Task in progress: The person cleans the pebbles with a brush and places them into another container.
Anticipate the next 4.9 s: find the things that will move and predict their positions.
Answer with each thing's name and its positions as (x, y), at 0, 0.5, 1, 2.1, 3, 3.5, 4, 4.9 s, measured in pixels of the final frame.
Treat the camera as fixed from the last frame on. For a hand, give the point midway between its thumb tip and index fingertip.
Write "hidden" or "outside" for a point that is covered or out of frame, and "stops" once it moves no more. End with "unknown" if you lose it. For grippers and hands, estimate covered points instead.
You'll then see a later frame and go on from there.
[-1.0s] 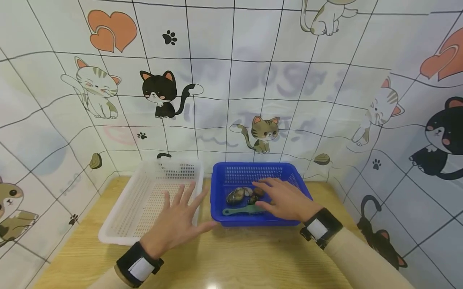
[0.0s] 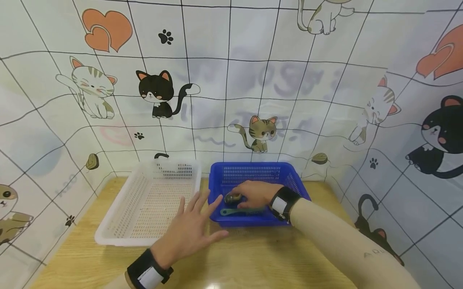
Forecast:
green scrub brush: (245, 211) (245, 211) (243, 212) (246, 212) (251, 204) (253, 198) (260, 202) (269, 182)
right hand: (236, 203) (235, 211) (236, 212) (240, 214) (245, 198) (255, 196) (267, 197) (284, 187)

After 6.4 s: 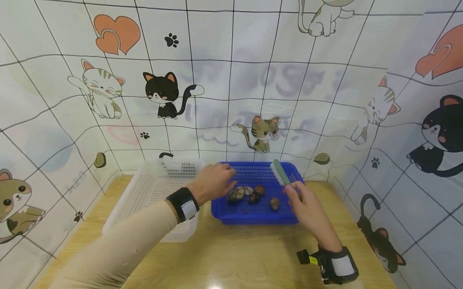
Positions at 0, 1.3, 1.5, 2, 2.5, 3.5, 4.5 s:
green scrub brush: (284, 179) (285, 183) (285, 183) (285, 184) (286, 183) (283, 183) (277, 186)
large mottled brown pebble: (237, 195) hidden hidden hidden hidden (248, 181) (245, 182)
left hand: (238, 180) (248, 192) (246, 194) (245, 193) (248, 193) (251, 185) (249, 183)

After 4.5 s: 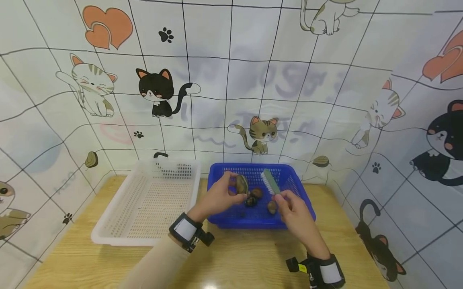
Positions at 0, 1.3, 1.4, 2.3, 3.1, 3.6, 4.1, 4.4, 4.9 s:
green scrub brush: (274, 189) (260, 196) (260, 196) (250, 196) stops
left hand: (246, 186) (242, 187) (241, 187) (238, 187) (238, 186) (236, 184) (242, 187) (234, 182) (240, 185)
right hand: (277, 198) (266, 198) (265, 196) (254, 194) stops

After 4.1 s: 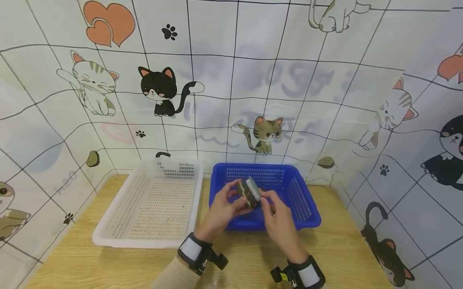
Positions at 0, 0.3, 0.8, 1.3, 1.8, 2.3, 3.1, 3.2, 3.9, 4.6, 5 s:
large mottled brown pebble: (246, 193) (237, 188) (243, 193) (233, 187) (242, 192) (238, 190) (238, 189) (240, 191) (237, 189) (237, 186) (243, 189)
left hand: (246, 188) (238, 183) (244, 187) (233, 182) (242, 187) (241, 186) (241, 185) (243, 187) (240, 184) (238, 182) (243, 184)

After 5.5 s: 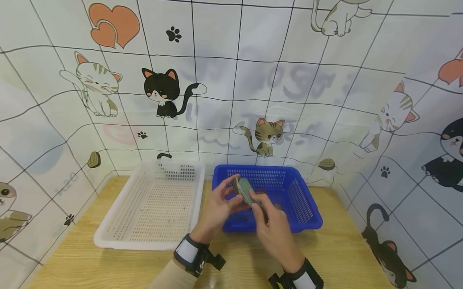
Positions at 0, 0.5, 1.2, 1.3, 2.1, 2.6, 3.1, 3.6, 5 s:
large mottled brown pebble: (238, 187) (243, 190) (242, 192) (241, 191) (244, 195) (236, 186) (243, 196) stops

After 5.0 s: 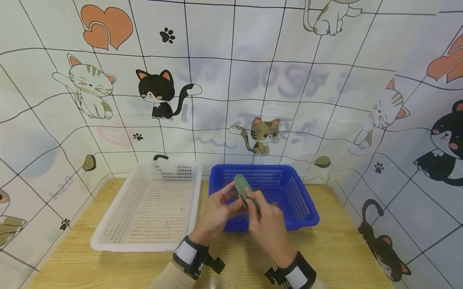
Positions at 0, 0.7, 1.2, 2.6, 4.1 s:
green scrub brush: (247, 193) (254, 197) (249, 189) (257, 196) (255, 198)
large mottled brown pebble: (241, 196) (238, 188) (240, 192) (230, 189) (236, 191)
left hand: (242, 190) (237, 182) (241, 186) (239, 189) (238, 188)
right hand: (251, 198) (257, 201) (252, 196) (260, 198) (258, 199)

